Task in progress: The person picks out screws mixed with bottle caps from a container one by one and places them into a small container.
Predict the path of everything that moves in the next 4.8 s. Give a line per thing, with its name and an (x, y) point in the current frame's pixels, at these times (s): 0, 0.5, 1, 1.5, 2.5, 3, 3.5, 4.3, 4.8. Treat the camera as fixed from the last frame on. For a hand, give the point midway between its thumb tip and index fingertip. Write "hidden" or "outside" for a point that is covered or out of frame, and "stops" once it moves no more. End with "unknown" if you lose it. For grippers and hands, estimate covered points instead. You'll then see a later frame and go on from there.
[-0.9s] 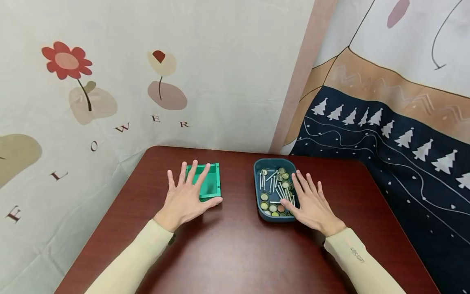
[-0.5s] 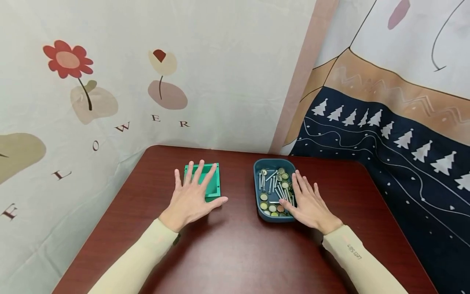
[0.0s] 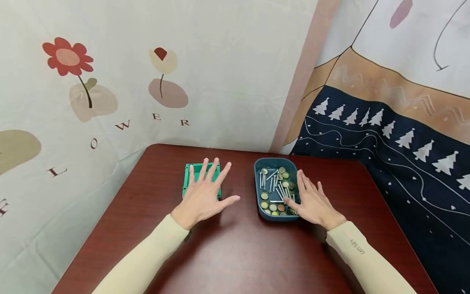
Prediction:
long silver screw: (276, 202) (276, 202) (276, 202) hidden hidden hidden hidden (275, 185) (261, 178)
left hand: (227, 181) (244, 181) (261, 184) (275, 186) (283, 197) (280, 199) (274, 195) (271, 189) (255, 181)

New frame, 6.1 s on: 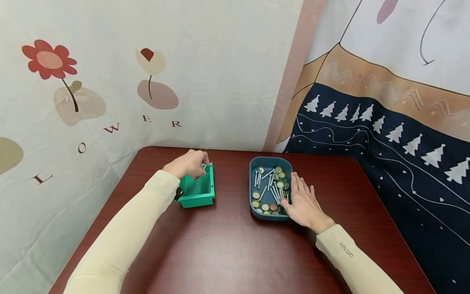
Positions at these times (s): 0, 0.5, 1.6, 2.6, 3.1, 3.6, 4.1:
left hand: (200, 169) (196, 173) (198, 173) (213, 161) (227, 160) (243, 164) (259, 169)

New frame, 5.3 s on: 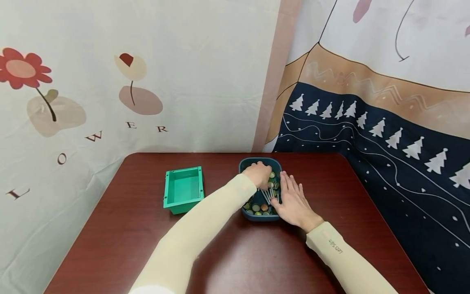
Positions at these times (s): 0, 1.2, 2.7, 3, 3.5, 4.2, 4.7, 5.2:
long silver screw: hidden hidden hidden (261, 180) (256, 176) (230, 170) (201, 169) (182, 172)
left hand: (264, 179) (255, 185) (253, 181) (254, 182) (252, 179) (227, 174) (198, 173) (179, 175)

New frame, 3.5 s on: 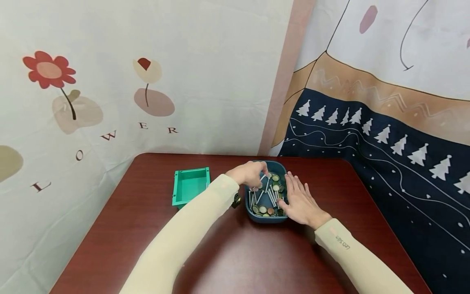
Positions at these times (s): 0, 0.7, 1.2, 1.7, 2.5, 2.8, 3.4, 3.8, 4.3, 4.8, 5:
long silver screw: (262, 178) (238, 171) (210, 169) (192, 172) (191, 178) (192, 181) (201, 190) stops
left hand: (258, 181) (234, 175) (206, 172) (188, 174) (187, 179) (190, 181) (193, 171) (202, 166) (215, 165) (230, 168) (238, 171)

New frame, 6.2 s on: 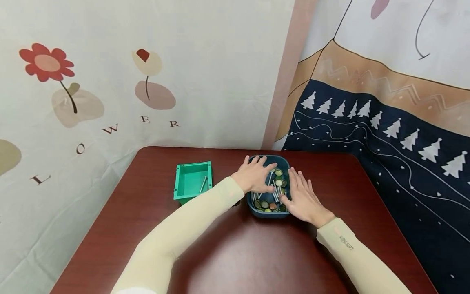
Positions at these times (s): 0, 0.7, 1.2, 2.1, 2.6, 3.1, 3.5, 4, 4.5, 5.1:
long silver screw: hidden hidden hidden hidden hidden hidden (265, 178) (251, 173) (226, 171) (203, 168)
left hand: (269, 176) (267, 180) (267, 183) (261, 194) (261, 193) (262, 185) (261, 182) (248, 175) (224, 172) (200, 168)

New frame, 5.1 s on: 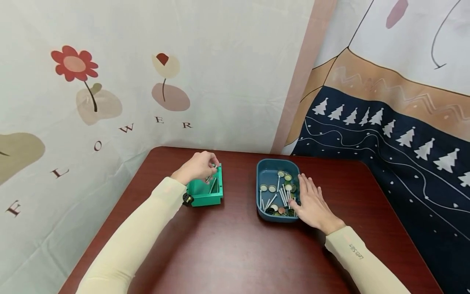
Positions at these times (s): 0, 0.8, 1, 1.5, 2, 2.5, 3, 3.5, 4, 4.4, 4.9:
long silver screw: (214, 169) (202, 175) (204, 177) (210, 185) stops
left hand: (211, 170) (202, 173) (204, 173) (204, 173) (213, 163) (225, 161) (241, 166) (256, 172) (270, 174) (280, 177) (284, 177)

